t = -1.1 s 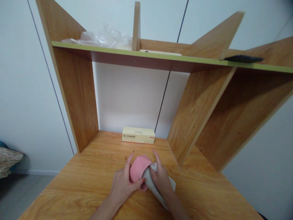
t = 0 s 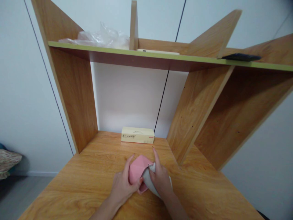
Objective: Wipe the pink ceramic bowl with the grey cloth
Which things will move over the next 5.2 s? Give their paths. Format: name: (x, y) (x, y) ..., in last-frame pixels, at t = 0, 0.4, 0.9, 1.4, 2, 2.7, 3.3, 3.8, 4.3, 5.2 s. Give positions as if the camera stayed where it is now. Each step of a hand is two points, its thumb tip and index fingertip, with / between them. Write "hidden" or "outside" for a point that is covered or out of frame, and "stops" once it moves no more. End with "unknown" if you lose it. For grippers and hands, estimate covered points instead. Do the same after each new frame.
grey cloth: (152, 183) (152, 190) (153, 188) (150, 195) (151, 191) (149, 192) stops
left hand: (140, 177)/(132, 156) (140, 178)/(131, 156) (140, 183)/(136, 159) (142, 181)/(131, 156) (141, 183)/(137, 161) (137, 178)/(133, 156) (142, 179)/(132, 153) (139, 179)/(132, 157) (140, 178)/(132, 156) (139, 179)/(135, 159)
right hand: (153, 168)/(154, 150) (148, 164)/(153, 152) (152, 170)/(152, 150) (146, 163)/(150, 150) (153, 172)/(151, 151) (148, 167)/(151, 152) (153, 165)/(155, 150) (150, 164)/(155, 150) unknown

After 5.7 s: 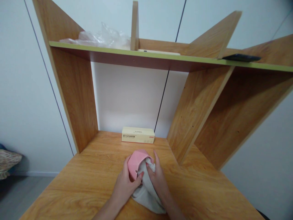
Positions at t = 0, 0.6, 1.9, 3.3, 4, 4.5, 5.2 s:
pink ceramic bowl: (139, 164) (139, 170) (140, 171) (140, 163) (139, 171) (139, 166) (141, 170)
left hand: (140, 172)/(130, 155) (138, 178)/(135, 158) (139, 178)/(135, 158) (141, 174)/(130, 153) (139, 180)/(136, 158) (141, 175)/(133, 158) (143, 179)/(136, 159)
right hand: (149, 163)/(154, 151) (150, 167)/(153, 151) (151, 169)/(152, 152) (151, 165)/(154, 152) (150, 170)/(151, 151) (149, 164)/(152, 151) (152, 167)/(154, 151)

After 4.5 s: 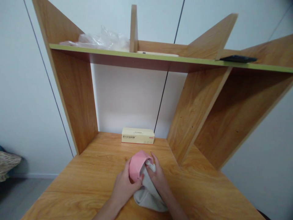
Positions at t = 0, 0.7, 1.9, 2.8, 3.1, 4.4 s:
pink ceramic bowl: (139, 166) (141, 171) (129, 159) (161, 160) stops
grey cloth: (148, 191) (152, 188) (139, 198) stops
left hand: (140, 176)/(133, 159) (143, 179)/(136, 159) (121, 159)/(122, 157) (128, 166)/(133, 163) (126, 165)/(131, 163) (130, 174)/(134, 174)
right hand: (149, 165)/(152, 152) (152, 168)/(154, 152) (140, 157)/(140, 153) (170, 159)/(167, 157) (170, 159)/(167, 157) (147, 182)/(135, 168)

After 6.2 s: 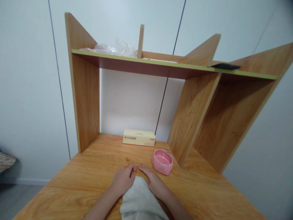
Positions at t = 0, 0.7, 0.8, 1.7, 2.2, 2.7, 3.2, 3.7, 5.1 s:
grey cloth: (141, 200) (141, 200) (141, 200) (141, 200) (141, 200) (141, 200) (141, 200) (141, 200) (152, 200)
left hand: (132, 174)/(136, 174) (132, 174)/(135, 173) (132, 174)/(135, 173) (132, 175)/(136, 171) (131, 175)/(136, 172) (132, 175)/(136, 171) (132, 175)/(136, 172) (132, 174)/(136, 172) (128, 163)/(132, 162)
right hand: (150, 183)/(136, 168) (146, 176)/(137, 169) (146, 177)/(136, 169) (146, 178)/(136, 169) (146, 179)/(136, 169) (146, 179)/(136, 169) (146, 179)/(136, 169) (146, 178)/(136, 169) (156, 171)/(157, 174)

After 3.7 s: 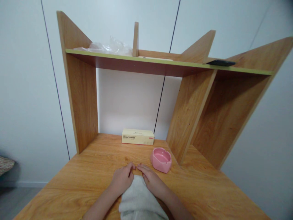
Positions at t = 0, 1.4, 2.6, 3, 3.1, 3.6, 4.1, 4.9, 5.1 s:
grey cloth: (141, 200) (150, 198) (167, 188) (165, 194) (158, 193) (162, 188) (166, 190) stops
left hand: (131, 173)/(134, 171) (127, 163)/(131, 161) (139, 175)/(140, 170) (135, 175)/(140, 174) (134, 175)/(139, 174) (134, 175)/(138, 175) (133, 172)/(137, 173) (132, 170)/(137, 169) (132, 170)/(137, 169)
right hand: (145, 177)/(135, 168) (154, 169)/(155, 172) (197, 170)/(198, 172) (181, 176)/(181, 175) (167, 179)/(166, 179) (156, 206)/(150, 196) (141, 194)/(134, 184) (129, 189)/(125, 172) (130, 189)/(126, 171)

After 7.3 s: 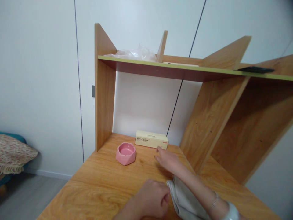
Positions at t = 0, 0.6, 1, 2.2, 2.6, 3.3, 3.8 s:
grey cloth: (185, 200) (169, 196) (121, 188) (122, 184) stops
right hand: (156, 158)/(157, 152) (162, 185)/(157, 171) (113, 168)/(117, 158) unknown

